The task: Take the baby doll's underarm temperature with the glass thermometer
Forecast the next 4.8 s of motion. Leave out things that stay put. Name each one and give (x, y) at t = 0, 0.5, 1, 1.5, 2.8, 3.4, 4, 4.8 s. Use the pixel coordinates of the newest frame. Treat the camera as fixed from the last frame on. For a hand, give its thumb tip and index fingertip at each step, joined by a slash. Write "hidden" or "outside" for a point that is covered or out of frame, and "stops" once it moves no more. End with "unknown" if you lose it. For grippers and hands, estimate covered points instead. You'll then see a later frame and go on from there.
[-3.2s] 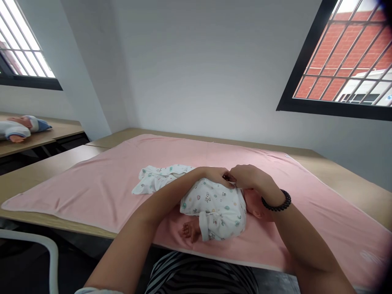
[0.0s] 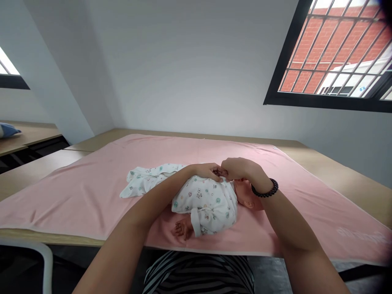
left hand: (222, 182)/(223, 178) (224, 182)/(223, 179) (224, 182)/(225, 182) (206, 175)/(208, 177) (206, 181)/(209, 182) (205, 183)/(211, 183) (208, 180)/(209, 180) (203, 182)/(208, 181)
right hand: (232, 179)/(232, 181) (231, 176)/(232, 180) (231, 178)/(234, 181) (215, 174)/(215, 177) (213, 177)/(216, 180) (214, 178)/(217, 182) (216, 175)/(218, 178) (217, 176)/(218, 180)

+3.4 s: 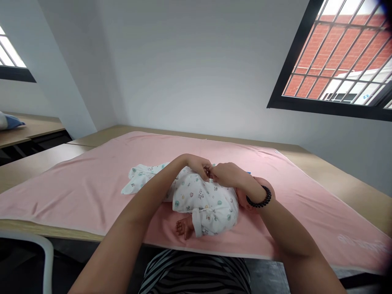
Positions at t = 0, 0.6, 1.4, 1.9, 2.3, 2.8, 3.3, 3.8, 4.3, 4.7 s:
left hand: (208, 183)/(213, 183) (210, 181)/(211, 181) (206, 181)/(210, 181) (207, 188)/(207, 184) (202, 183)/(204, 177) (191, 177)/(197, 177) (191, 178)/(195, 179) (189, 179)/(193, 181) (191, 181)/(192, 179) (190, 182)/(196, 181)
right hand: (216, 178)/(219, 182) (218, 176)/(220, 179) (220, 177)/(220, 180) (218, 178)/(221, 182) (223, 176)/(219, 179) (198, 178)/(198, 180) (200, 178)/(200, 181) (197, 175)/(194, 168) (201, 175)/(198, 173) (200, 175)/(198, 174)

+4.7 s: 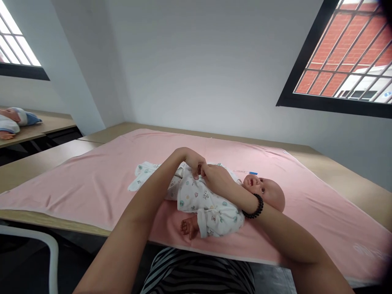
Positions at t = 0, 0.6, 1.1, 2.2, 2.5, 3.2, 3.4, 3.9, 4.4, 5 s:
left hand: (195, 182)/(201, 180) (196, 183)/(199, 181) (197, 183)/(197, 180) (193, 181)/(192, 178) (192, 180)/(190, 173) (187, 178)/(194, 175) (187, 178)/(194, 174) (190, 178)/(194, 173) (200, 179)/(201, 176) (214, 179)/(216, 180)
right hand: (206, 175)/(204, 174) (206, 175)/(205, 175) (201, 179)/(204, 177) (204, 177)/(201, 176) (204, 175)/(203, 175) (204, 177)/(199, 170) (205, 177)/(198, 174) (234, 154)/(233, 154) unknown

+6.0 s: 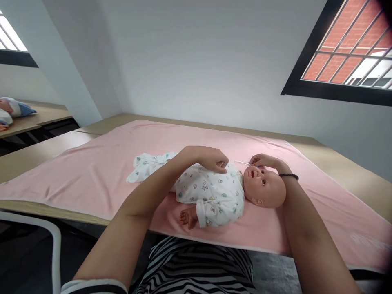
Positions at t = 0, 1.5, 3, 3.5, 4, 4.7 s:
left hand: (225, 172)/(217, 168) (196, 169)/(200, 168) (186, 163)/(193, 161) (201, 158)/(203, 156) (201, 162)/(202, 158) (214, 154)/(216, 146)
right hand: (250, 165)/(250, 166) (259, 171)/(257, 169) (257, 170)/(257, 168) (253, 164)/(253, 165) (254, 164)/(252, 165) (254, 169)/(256, 168)

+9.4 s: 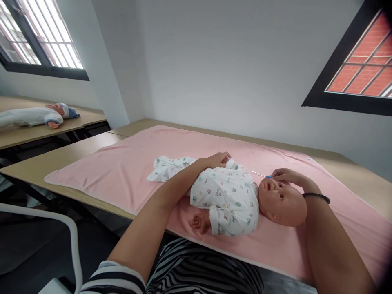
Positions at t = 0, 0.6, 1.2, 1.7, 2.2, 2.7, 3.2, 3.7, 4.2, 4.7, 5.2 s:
left hand: (225, 167)/(231, 160) (220, 162)/(223, 155) (220, 157)/(222, 154) (222, 156)/(225, 152) (226, 154)/(225, 151) (227, 156)/(226, 153) (226, 155)/(225, 153) (224, 158)/(225, 153) (223, 154)/(223, 151) (228, 160)/(229, 155) (229, 167)/(229, 161)

